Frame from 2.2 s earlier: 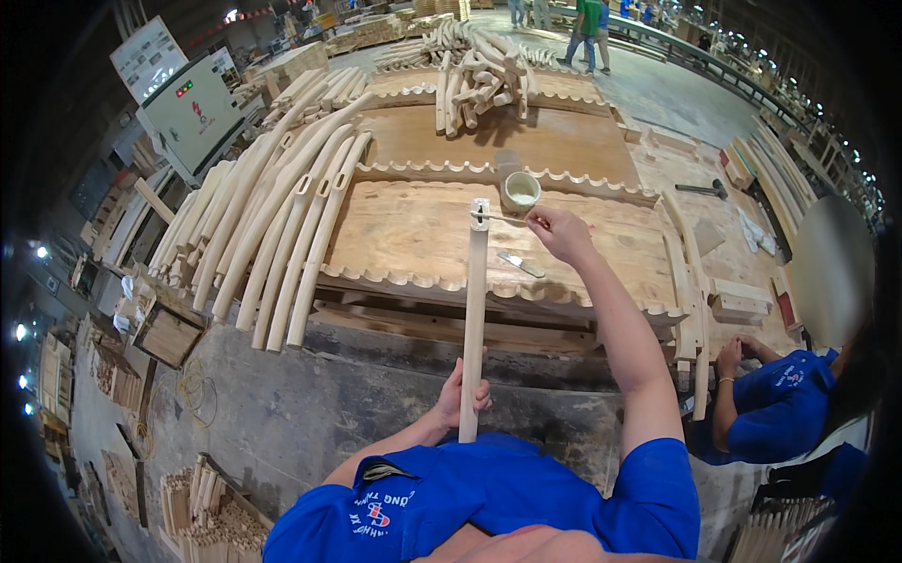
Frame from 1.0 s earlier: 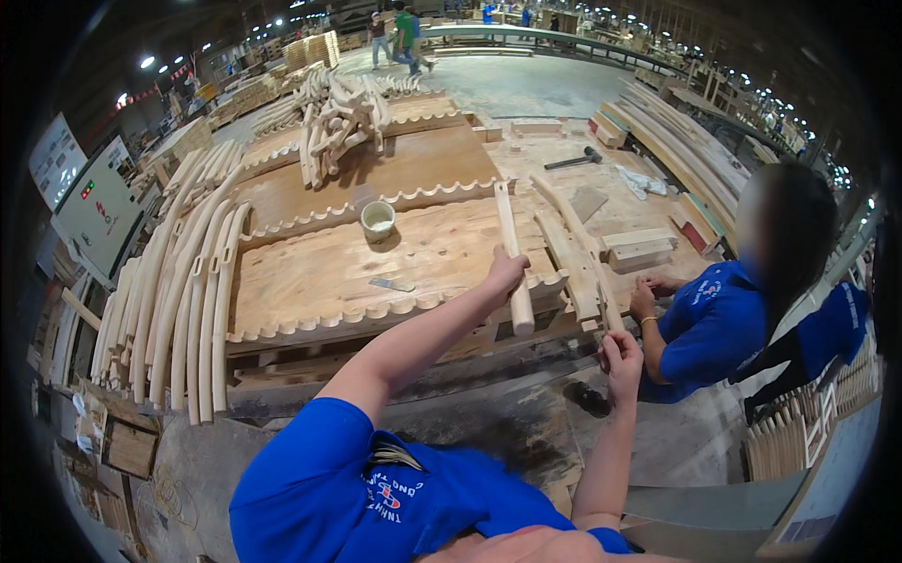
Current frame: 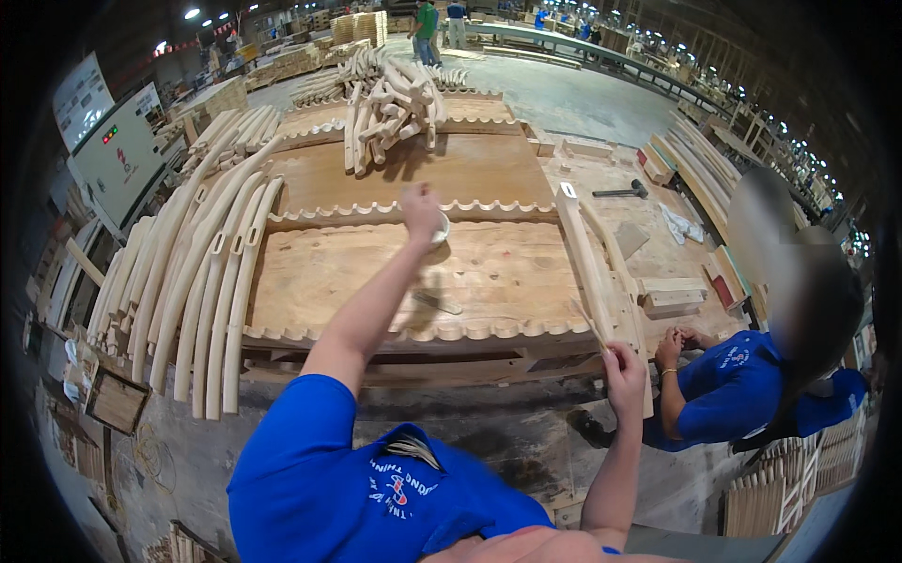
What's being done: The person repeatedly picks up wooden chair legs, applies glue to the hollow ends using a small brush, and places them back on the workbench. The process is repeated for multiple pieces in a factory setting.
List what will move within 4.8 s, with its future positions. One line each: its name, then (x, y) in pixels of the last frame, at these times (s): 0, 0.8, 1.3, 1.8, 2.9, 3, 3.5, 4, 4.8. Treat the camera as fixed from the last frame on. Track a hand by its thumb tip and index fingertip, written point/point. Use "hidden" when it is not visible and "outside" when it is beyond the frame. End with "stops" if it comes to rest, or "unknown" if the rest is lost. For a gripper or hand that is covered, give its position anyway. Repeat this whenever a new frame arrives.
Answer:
thin glue brush: (595, 331) (454, 244) (454, 248) (456, 266) (455, 240) (467, 243) (452, 228) (460, 225) (461, 223)
long curved wooden chair leg: hidden hidden hidden hidden (145, 243) (145, 243) (160, 227) (269, 257) (363, 293)
left hand: (434, 190)/(427, 181) (429, 216)/(428, 218) (431, 220)/(433, 218) (425, 220)/(428, 217) (243, 224)/(234, 220) (181, 251)/(164, 249) (157, 274)/(139, 283) (302, 338)/(298, 327) (360, 346)/(383, 355)
right hand: (609, 351)/(608, 347) (470, 251)/(472, 253) (464, 254)/(459, 252) (469, 275)/(467, 274) (477, 252)/(472, 259) (473, 245)/(468, 253) (469, 236)/(466, 244) (471, 229)/(470, 236) (471, 232)/(472, 231)

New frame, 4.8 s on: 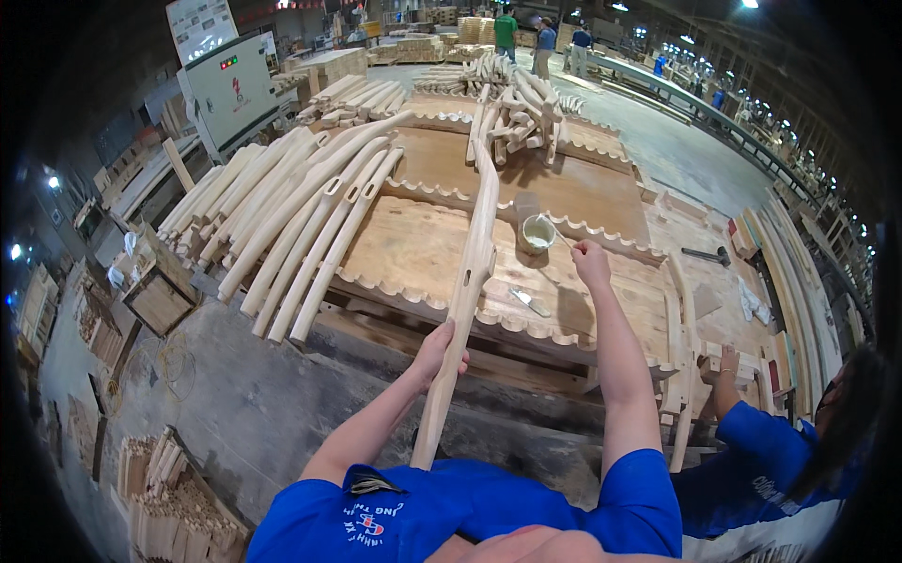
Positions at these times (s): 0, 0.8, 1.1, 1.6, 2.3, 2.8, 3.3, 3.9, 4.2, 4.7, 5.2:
thin glue brush: (567, 238) (509, 257) (507, 258) (503, 259) (505, 282) (499, 272) (505, 252) (505, 274) (502, 246) (486, 258) (487, 248)
long curved wooden chair leg: (475, 267) (465, 281) stops
left hand: (447, 318)/(464, 334) (442, 331)/(472, 339) (443, 330)/(473, 339) (442, 331)/(470, 338) (441, 331)/(470, 338) (442, 331)/(472, 339) (443, 331)/(472, 338) (443, 331)/(473, 338) (446, 330)/(469, 345) (447, 331)/(466, 352) (446, 332)/(465, 354)
right hand: (573, 248)/(574, 248) (526, 267)/(525, 267) (526, 266)/(525, 261) (522, 267)/(522, 265) (527, 286)/(525, 283) (519, 279)/(517, 277) (525, 259)/(525, 256) (527, 277)/(527, 275) (528, 246)/(527, 245) (504, 252)/(507, 254) (505, 244)/(506, 247)

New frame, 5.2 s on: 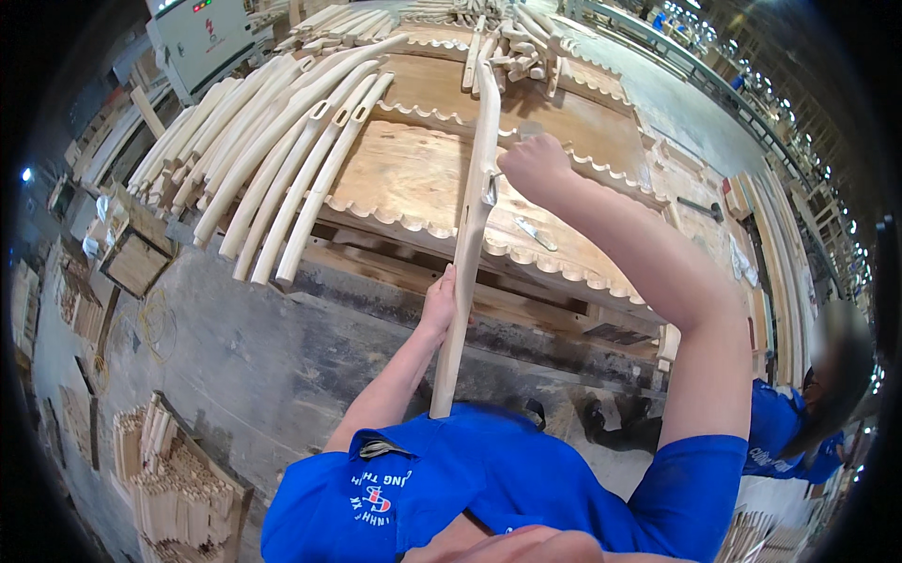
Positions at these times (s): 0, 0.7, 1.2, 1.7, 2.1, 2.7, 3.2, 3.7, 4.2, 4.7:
thin glue brush: (499, 173) (518, 177) (510, 186) (507, 209) (508, 208) (575, 187) (705, 326) (692, 322) (584, 187) (563, 185)
long curved wooden chair leg: (475, 211) (470, 214) (472, 211) (470, 214) (468, 210) (511, 196) (667, 254) (669, 250) stops
left hand: (449, 263)/(468, 287) (442, 262)/(466, 273) (442, 263)/(468, 271) (441, 263)/(468, 269) (439, 267)/(460, 272) (489, 320)/(480, 279) (655, 326)/(645, 306) (675, 330)/(659, 309) (509, 147)/(507, 144) (543, 153)/(544, 155)
right hand: (519, 170)/(519, 173) (551, 179)/(547, 177) (529, 196)/(527, 191) (530, 216)/(528, 212) (532, 217)/(529, 215) (583, 206)/(582, 204) (707, 339)/(703, 335) (693, 333)/(692, 329) (610, 206)/(604, 199) (583, 187)/(577, 188)

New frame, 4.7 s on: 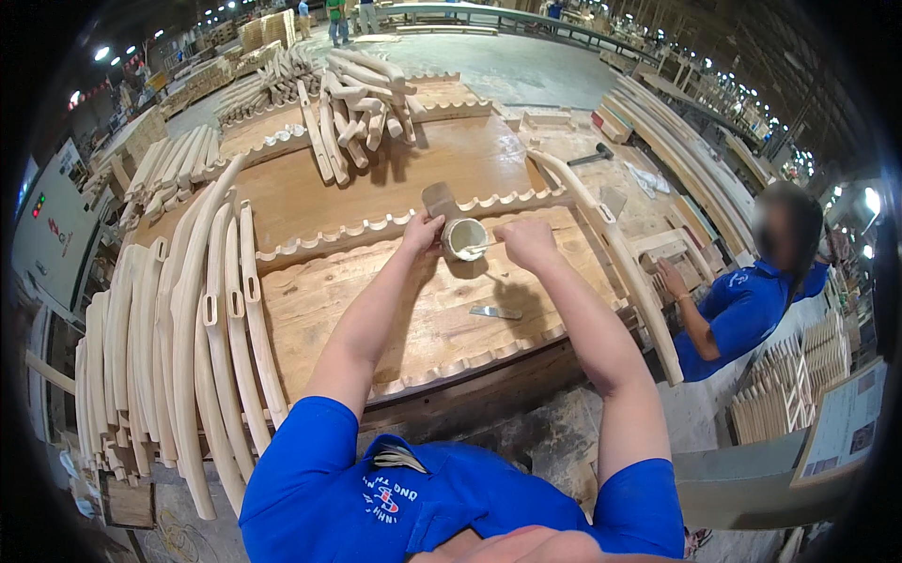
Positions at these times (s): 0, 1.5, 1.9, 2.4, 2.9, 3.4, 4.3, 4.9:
thin glue brush: (490, 245) (493, 233) (501, 238) (501, 246) (479, 237) (521, 258) (484, 258) (492, 264)
short wooden chair leg with end slot: hidden hidden hidden (147, 333) (109, 341) (456, 353) (475, 387) (477, 386)
left hand: (445, 215)/(445, 214) (378, 225)/(367, 231) (155, 346)/(138, 348) (161, 362)/(144, 377) (134, 382)/(146, 396) (492, 421)/(476, 407) (507, 441)/(500, 429) (506, 445)/(500, 431)
right hand: (511, 238)/(505, 240) (504, 236)/(501, 234) (512, 244)/(513, 241) (513, 250)/(515, 252) (493, 244)/(495, 243) (544, 272)/(534, 271) (504, 260)/(507, 256) (512, 264)/(519, 265)

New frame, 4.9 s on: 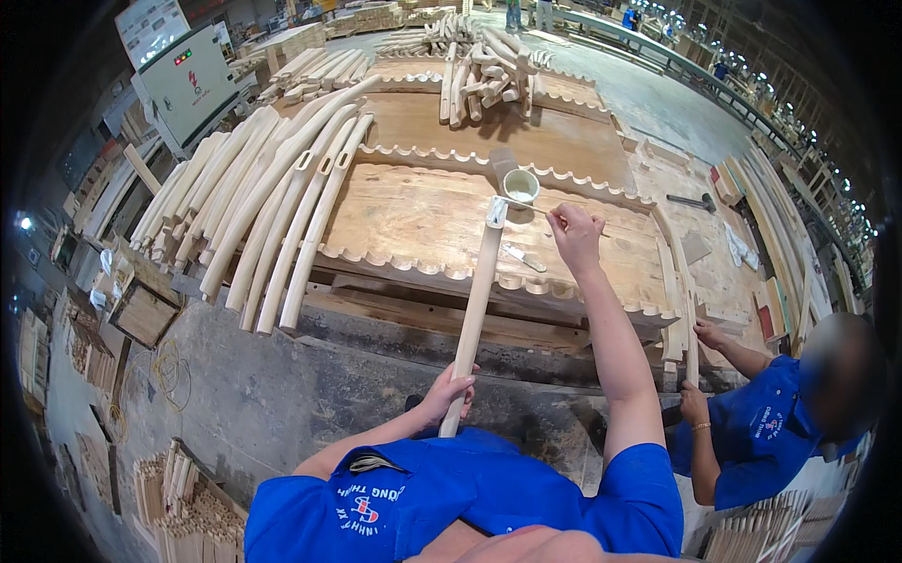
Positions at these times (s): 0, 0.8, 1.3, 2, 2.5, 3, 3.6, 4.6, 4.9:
thin glue brush: (531, 208) (527, 199) (522, 207) (526, 200) (532, 207) (529, 205) (523, 219) (623, 232) (700, 345)
short wooden chair leg with end slot: (476, 312) (477, 313) (478, 312) (476, 310) (474, 311) (473, 309) (473, 310) (539, 285) (660, 298)
left hand: (471, 378)/(477, 369) (478, 379)/(471, 371) (479, 380)/(469, 371) (479, 379)/(468, 371) (476, 378)/(468, 371) (473, 379)/(472, 365) (474, 379)/(474, 366) (544, 349)/(538, 338) (664, 331)/(654, 333)
right hand: (549, 215)/(555, 220) (544, 195)/(543, 196) (537, 199)/(539, 203) (538, 191)/(540, 196) (556, 198)/(554, 200) (544, 211)/(550, 215) (541, 225)/(548, 228) (635, 266)/(635, 261) (698, 372)/(698, 364)

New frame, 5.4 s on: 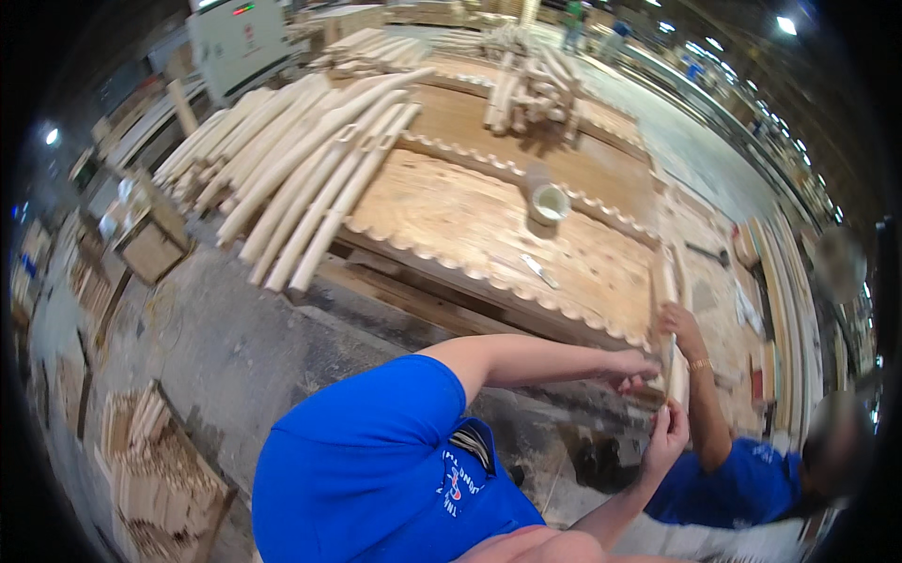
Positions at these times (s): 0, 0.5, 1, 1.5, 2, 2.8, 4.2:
thin glue brush: (668, 387) (588, 289) (529, 221) (490, 200) (520, 205) (553, 279) (564, 288)
flat wooden rail with tenon: hidden (196, 143) (196, 143) (194, 141) (167, 121) (403, 190) (414, 191)
left hand: (659, 368)/(646, 385) (286, 121)/(289, 121) (199, 183)/(191, 167) (173, 157)/(170, 149) (174, 112)/(187, 113) (422, 177)/(440, 169) (443, 179)/(456, 175)
right hand: (665, 409)/(663, 402) (592, 316)/(591, 312) (529, 243)/(529, 242) (488, 223)/(490, 222) (529, 232)/(524, 234) (564, 307)/(550, 312) (582, 305)/(585, 303)

